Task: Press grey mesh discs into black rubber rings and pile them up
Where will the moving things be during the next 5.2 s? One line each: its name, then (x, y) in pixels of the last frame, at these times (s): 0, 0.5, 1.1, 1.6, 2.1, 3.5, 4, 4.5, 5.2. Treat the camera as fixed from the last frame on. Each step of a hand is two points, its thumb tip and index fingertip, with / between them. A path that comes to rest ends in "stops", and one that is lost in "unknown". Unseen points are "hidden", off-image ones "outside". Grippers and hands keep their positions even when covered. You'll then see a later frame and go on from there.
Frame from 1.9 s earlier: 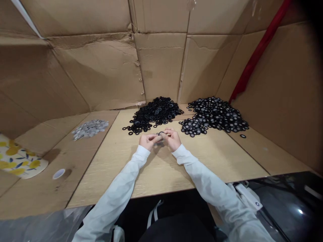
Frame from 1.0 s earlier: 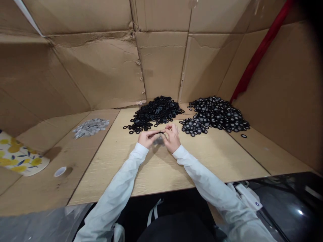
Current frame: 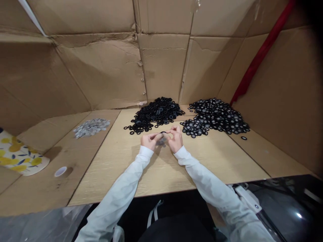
left hand: (163, 135)/(162, 134) (162, 136)/(161, 134) (162, 136)/(162, 133) (162, 135)/(162, 134) (161, 134)/(161, 134) (161, 135)/(160, 135) (159, 133)/(164, 136) (160, 135)/(164, 136) (141, 134)/(140, 134)
right hand: (164, 133)/(164, 134) (164, 135)/(163, 134) (163, 137)/(161, 135) (162, 134)/(162, 135) (162, 135)/(161, 135) (164, 133)/(164, 135) (162, 134)/(162, 135) (162, 135)/(161, 135) (192, 127)/(190, 126)

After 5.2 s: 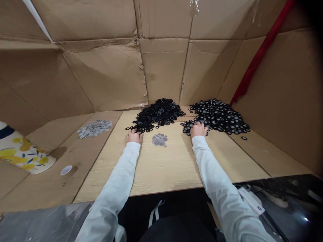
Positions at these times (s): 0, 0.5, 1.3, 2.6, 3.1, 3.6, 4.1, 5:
left hand: (143, 134)/(142, 134) (145, 132)/(145, 133) (159, 133)/(159, 136) (163, 139)/(163, 137) (165, 139)/(164, 139) (165, 139)/(165, 139) (163, 139)/(163, 138) (164, 135)/(163, 135)
right hand: (193, 127)/(190, 126) (166, 140)/(164, 137) (163, 136)/(162, 135) (163, 138)/(164, 138) (163, 138)/(164, 138) (163, 135)/(164, 138) (165, 137)/(163, 137) (167, 132)/(164, 133)

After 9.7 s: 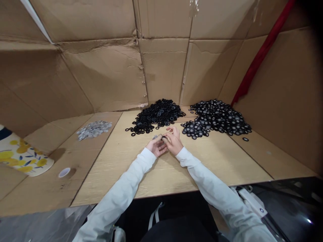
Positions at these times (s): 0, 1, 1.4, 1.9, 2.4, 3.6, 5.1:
left hand: (162, 135)/(164, 138) (164, 142)/(163, 140) (164, 141)/(163, 140) (164, 141)/(163, 139) (164, 140)/(161, 139) (164, 138)/(164, 139) (145, 132)/(146, 134)

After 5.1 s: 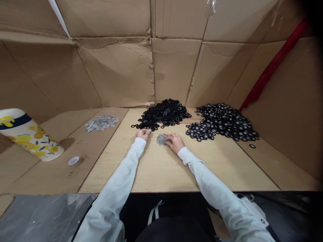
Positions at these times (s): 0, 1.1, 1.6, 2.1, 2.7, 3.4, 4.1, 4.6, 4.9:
black rubber ring: (145, 132) (148, 135) (149, 133) (150, 134) (151, 136) (159, 133) (161, 133) (164, 135) (165, 134)
grey mesh disc: hidden (165, 137) (150, 134) hidden hidden hidden hidden hidden hidden
left hand: (151, 130)/(151, 132) (153, 135)/(151, 138) (150, 129)/(147, 133) (155, 131)/(153, 132) (151, 130)/(147, 132) (159, 133)/(157, 132) (163, 135)/(160, 134) (165, 138)/(163, 135) (166, 138)/(165, 135)
right hand: (166, 141)/(165, 140) (166, 138)/(164, 138) (152, 139)/(148, 139) (152, 139)/(149, 140) (152, 142)/(149, 142) (160, 132)/(159, 131) (162, 134)/(162, 134) (164, 137)/(164, 134) (165, 135)/(165, 136)

